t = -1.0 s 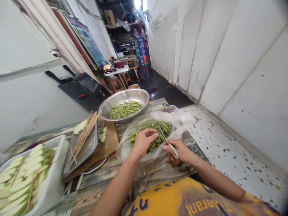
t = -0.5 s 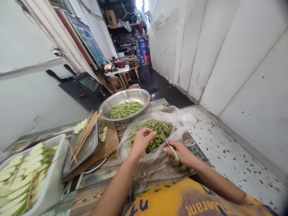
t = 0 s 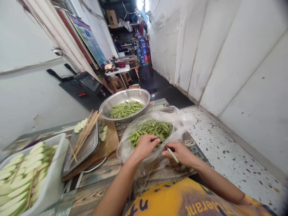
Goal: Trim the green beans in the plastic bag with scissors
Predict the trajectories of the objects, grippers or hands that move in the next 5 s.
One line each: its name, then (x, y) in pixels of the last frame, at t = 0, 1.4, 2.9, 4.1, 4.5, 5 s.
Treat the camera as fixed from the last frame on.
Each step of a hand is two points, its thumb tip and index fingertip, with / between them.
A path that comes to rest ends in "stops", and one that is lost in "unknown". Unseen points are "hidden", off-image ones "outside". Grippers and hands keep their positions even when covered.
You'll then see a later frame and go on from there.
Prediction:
scissors with pale green handles: (167, 148) (170, 146) (172, 143) (169, 149) (170, 145) (169, 148)
green bean pod: hidden hidden (141, 135) (157, 138) (152, 134) (158, 137)
left hand: (160, 140)/(156, 147) (162, 136)/(162, 140) (146, 131)/(146, 133) (159, 140)/(159, 140) (156, 134)/(155, 134) (158, 135)/(154, 136)
right hand: (162, 153)/(168, 155) (165, 149)/(167, 152) (166, 147)/(168, 149) (164, 154)/(170, 157) (165, 148)/(165, 150) (164, 152)/(164, 151)

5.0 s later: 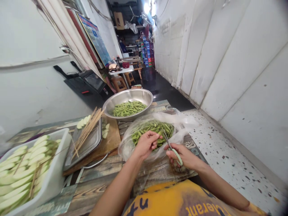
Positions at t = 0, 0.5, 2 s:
green bean pod: (160, 137) (156, 137) (154, 138)

